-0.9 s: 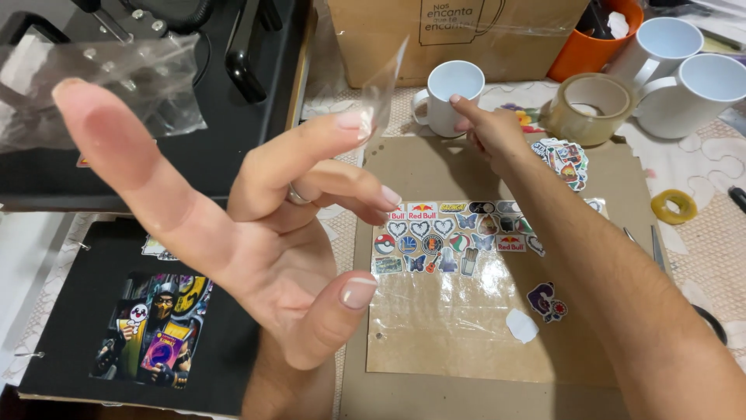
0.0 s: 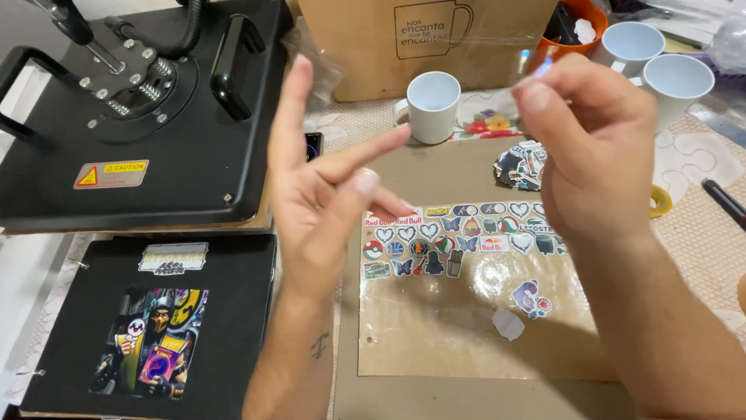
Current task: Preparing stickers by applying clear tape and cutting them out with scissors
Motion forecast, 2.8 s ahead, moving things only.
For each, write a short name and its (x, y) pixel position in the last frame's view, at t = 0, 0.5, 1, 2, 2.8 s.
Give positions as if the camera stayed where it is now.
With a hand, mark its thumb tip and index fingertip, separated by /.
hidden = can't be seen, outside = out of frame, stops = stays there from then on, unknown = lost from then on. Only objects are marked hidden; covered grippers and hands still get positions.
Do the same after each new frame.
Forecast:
large piece of clear tape: (317, 68) (301, 140) (418, 202) (515, 242) (505, 274)
small piece of clear tape: (535, 61) (463, 119) (467, 110) hidden hidden
left hand: (373, 178)/(299, 76) (292, 196)/(295, 132) (403, 206)/(417, 178) (504, 236)/(512, 223) (475, 268)/(486, 264)
right hand: (512, 96)/(507, 100) (454, 100)/(456, 107) (463, 92)/(476, 106) (557, 255)/(559, 237) (532, 262)/(529, 268)

